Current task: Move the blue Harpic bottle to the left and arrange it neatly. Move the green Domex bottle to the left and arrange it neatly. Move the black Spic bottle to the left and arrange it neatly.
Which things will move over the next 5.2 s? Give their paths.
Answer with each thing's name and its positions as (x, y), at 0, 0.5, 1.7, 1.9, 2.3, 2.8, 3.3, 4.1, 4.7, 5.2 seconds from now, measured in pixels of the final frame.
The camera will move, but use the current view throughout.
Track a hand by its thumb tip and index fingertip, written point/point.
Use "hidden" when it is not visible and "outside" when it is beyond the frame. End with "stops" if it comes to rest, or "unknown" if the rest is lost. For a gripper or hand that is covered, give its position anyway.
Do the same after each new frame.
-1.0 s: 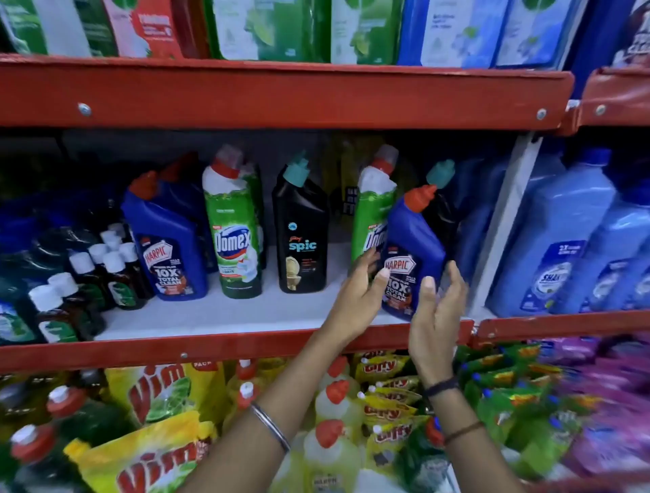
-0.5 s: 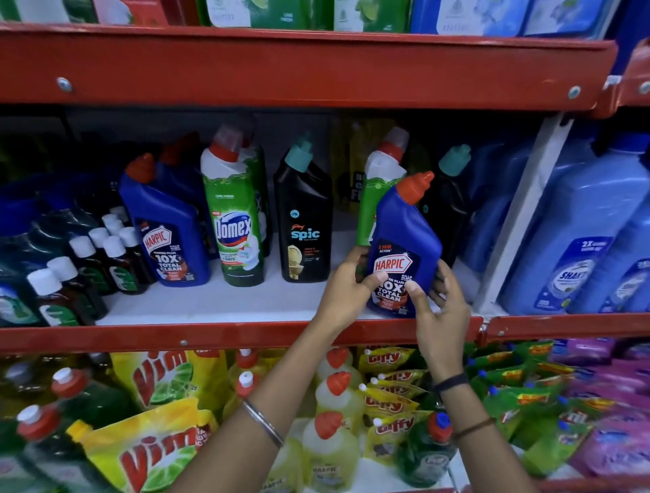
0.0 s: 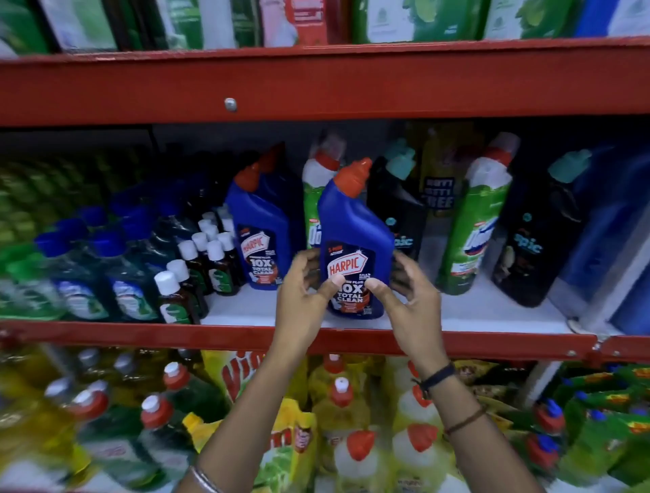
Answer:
blue Harpic bottle: (354, 244) (250, 251) stops
green Domex bottle: (476, 219) (476, 219) (479, 214) (478, 215) (483, 226) (363, 225) (327, 232) stops
black Spic bottle: (538, 234) (538, 234) (538, 234) (538, 234) (538, 234) (538, 234) (538, 234) (538, 234) (533, 234) (443, 237)
left hand: (342, 274)/(330, 249) (239, 279)/(230, 256) (461, 261)/(449, 237) (465, 258)/(457, 238) (456, 259)/(450, 228) (337, 276)/(327, 231) (311, 279)/(297, 237) (485, 276)/(478, 252) (500, 255)/(504, 239) (417, 272)/(413, 249)
right hand: (368, 278)/(383, 246) (264, 284)/(279, 252) (495, 250)/(500, 233) (481, 252)/(485, 230) (475, 261)/(490, 244) (362, 262)/(378, 239) (332, 265)/(349, 246) (521, 274)/(564, 263) (529, 271)/(550, 253) (450, 284)/(458, 253)

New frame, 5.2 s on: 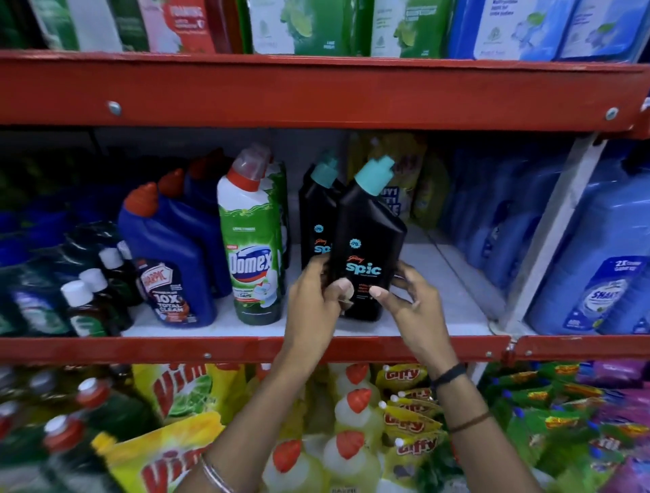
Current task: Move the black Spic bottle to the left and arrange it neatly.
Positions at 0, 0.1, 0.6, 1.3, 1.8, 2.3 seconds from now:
black Spic bottle: (366, 244) (346, 245) (329, 250) stops
left hand: (340, 278)/(337, 255) (322, 281)/(319, 259) (312, 279)/(305, 259) (287, 282)/(283, 252) (198, 281)/(216, 242) (195, 281)/(215, 243)
right hand: (371, 290)/(381, 259) (352, 289)/(362, 259) (337, 281)/(346, 256) (361, 278)/(355, 263) (256, 279)/(269, 254) (256, 280)/(243, 262)

